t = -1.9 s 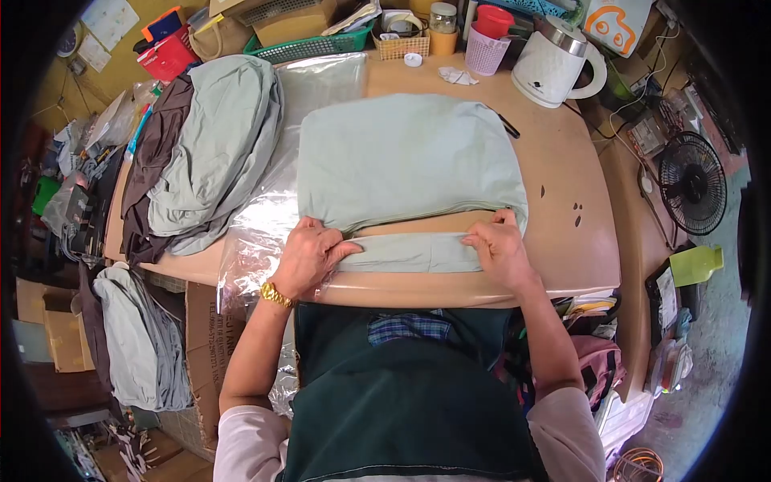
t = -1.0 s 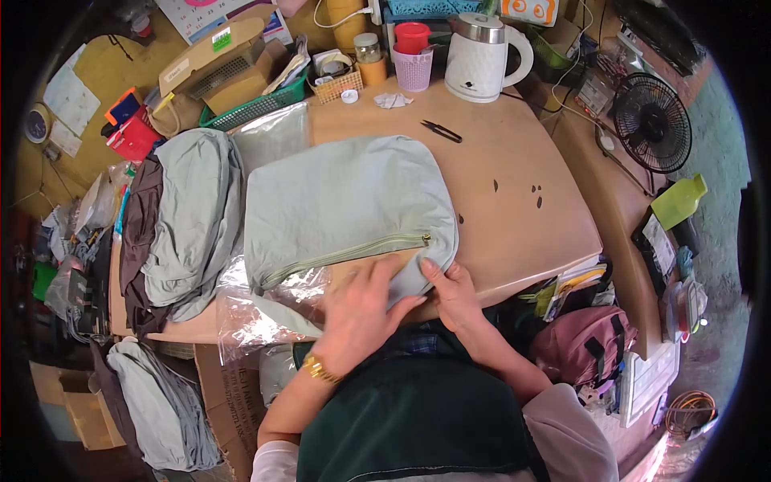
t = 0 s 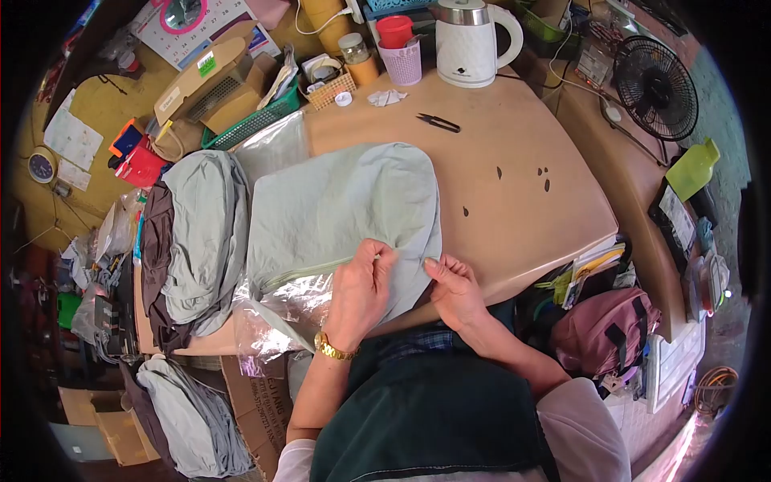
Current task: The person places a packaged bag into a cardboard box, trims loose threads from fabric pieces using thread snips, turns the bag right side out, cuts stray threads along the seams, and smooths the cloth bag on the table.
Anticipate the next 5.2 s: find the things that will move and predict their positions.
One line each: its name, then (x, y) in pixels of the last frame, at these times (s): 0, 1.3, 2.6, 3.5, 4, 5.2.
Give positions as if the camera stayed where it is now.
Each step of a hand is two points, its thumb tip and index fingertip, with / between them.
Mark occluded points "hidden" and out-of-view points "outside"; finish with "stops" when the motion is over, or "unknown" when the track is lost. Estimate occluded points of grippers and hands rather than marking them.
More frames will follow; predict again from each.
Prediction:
pale green cloth shoulder bag: (343, 214) (346, 207) (373, 196) (358, 185) (368, 187) (448, 231)
left hand: (394, 256)/(384, 255) (399, 293)/(380, 278) (371, 323)/(363, 316) (309, 260)/(330, 241) (368, 279)/(372, 273) (366, 193)/(360, 190)
right hand: (428, 262)/(429, 270) (414, 239)/(408, 237) (475, 217)/(502, 216) (473, 264)/(480, 268) (367, 280)/(373, 254) (524, 188)/(539, 173)

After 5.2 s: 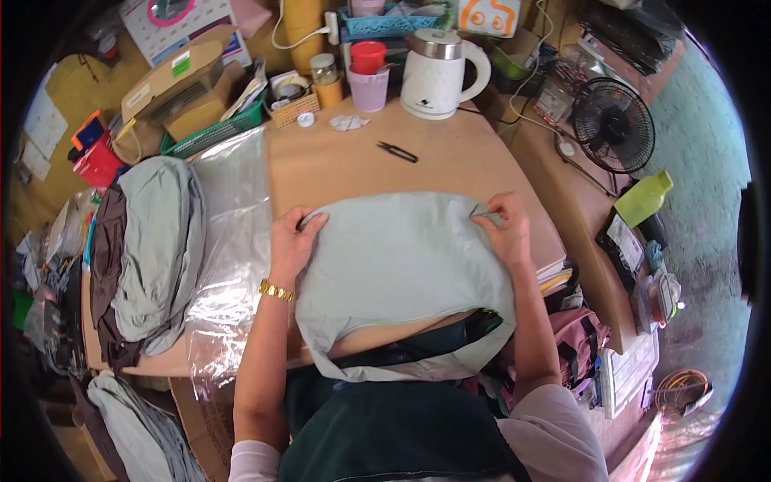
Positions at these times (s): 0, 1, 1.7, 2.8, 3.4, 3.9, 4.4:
pale green cloth shoulder bag: (404, 259) (361, 234) (350, 263) (324, 199) (365, 247) (374, 245) (372, 248)
left hand: (325, 218)/(318, 214) (241, 211)/(230, 197) (282, 340)/(275, 330) (218, 179)/(219, 176) (283, 319)/(275, 304) (275, 289)/(270, 285) (274, 291)/(268, 282)
right hand: (478, 219)/(493, 205) (455, 158)/(462, 137) (440, 307)/(424, 258) (458, 121)/(459, 119) (487, 259)/(489, 253) (461, 245)/(467, 238) (459, 254)/(470, 244)

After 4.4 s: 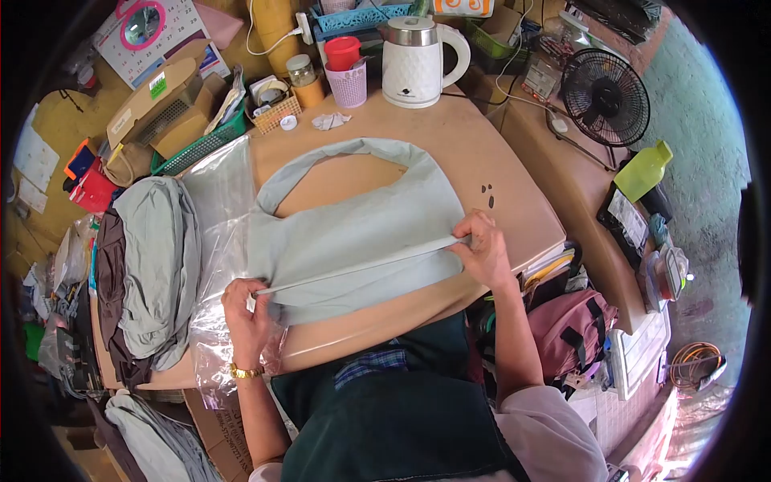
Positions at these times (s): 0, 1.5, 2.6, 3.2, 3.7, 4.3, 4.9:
pale green cloth shoulder bag: (359, 247) (340, 252) (334, 246) (343, 249) (348, 250) (375, 254) (372, 256)
left hand: (268, 299)/(261, 290) (403, 273)/(401, 265) (408, 268)/(392, 250) (416, 264)/(412, 259) (416, 264)/(413, 267) (243, 265)/(250, 274) (261, 271)/(263, 293)
right hand: (450, 246)/(461, 234) (457, 237)/(460, 239) (429, 269)/(438, 266) (430, 265)/(442, 265) (437, 260)/(447, 264) (482, 220)/(480, 228) (474, 217)/(473, 228)

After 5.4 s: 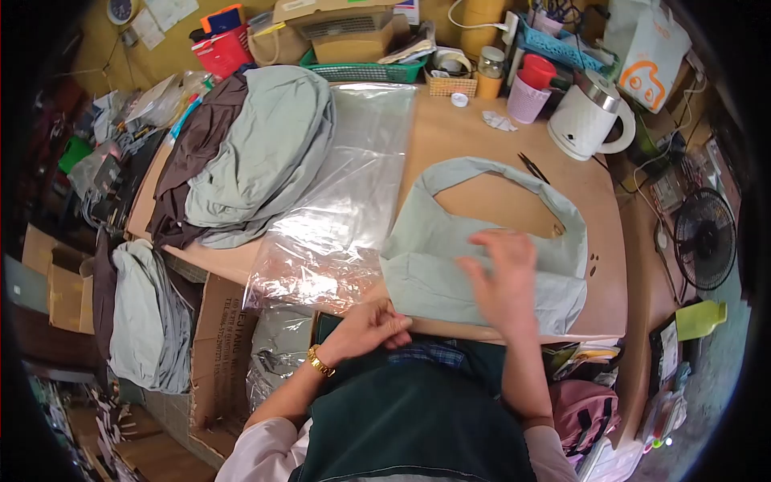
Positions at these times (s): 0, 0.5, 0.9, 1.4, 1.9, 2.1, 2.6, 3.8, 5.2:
pale green cloth shoulder bag: (470, 259) (498, 262) (498, 262) (498, 262) (498, 262) (498, 262) (469, 252) (451, 247) (451, 247)
left hand: (403, 314)/(402, 314) (419, 356)/(401, 368) (317, 249)/(389, 229) (308, 251)/(373, 220) (392, 263)/(390, 244) (422, 249)/(418, 227) (372, 210)/(368, 214) (555, 248)/(560, 236) (518, 335)/(528, 328)
right hand: (465, 261)/(481, 241) (440, 207)/(448, 200) (427, 269)/(387, 251) (388, 337)/(398, 344) (475, 313)/(480, 303) (606, 284)/(606, 279) (562, 257)/(561, 262) (549, 325)/(565, 316) (559, 292)/(560, 293)

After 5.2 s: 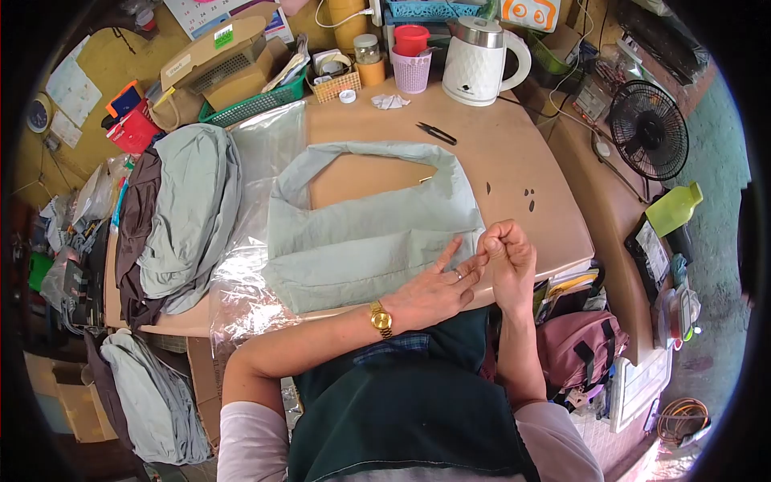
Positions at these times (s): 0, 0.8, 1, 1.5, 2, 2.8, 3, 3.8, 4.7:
left hand: (462, 298)/(472, 286) (454, 300)/(471, 286) (460, 303)/(482, 280) (454, 303)/(470, 292) (450, 299)/(459, 289) (447, 314)/(466, 299) (445, 307)/(468, 283) (444, 319)/(468, 299) (432, 309)/(459, 279)
right hand: (482, 241)/(482, 242) (444, 291)/(444, 286) (441, 297)/(440, 295) (444, 292)/(447, 290) (452, 279)/(453, 280) (455, 283)/(453, 281) (442, 300)/(439, 290) (458, 284)/(459, 287) (431, 307)/(429, 305)

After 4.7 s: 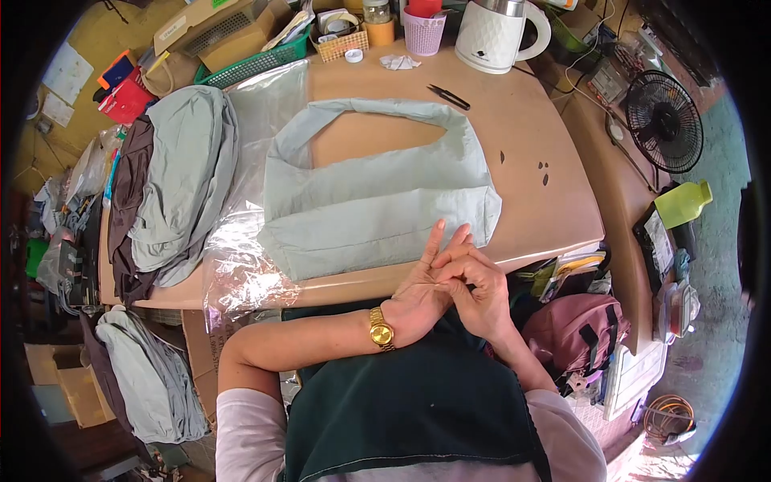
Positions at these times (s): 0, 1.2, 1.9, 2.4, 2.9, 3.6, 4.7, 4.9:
left hand: (441, 281)/(471, 251) (414, 315)/(417, 302) (414, 309)/(426, 287) (420, 307)/(428, 285) (443, 310)/(453, 290) (331, 315)/(340, 272) (193, 306)/(198, 317) (181, 313)/(177, 312)
right hand: (443, 280)/(442, 278) (425, 281)/(431, 287) (429, 281)/(431, 278) (429, 273)/(434, 280) (468, 247)/(465, 251) (423, 255)/(423, 261) (464, 243)/(471, 264) (471, 237)/(479, 261)

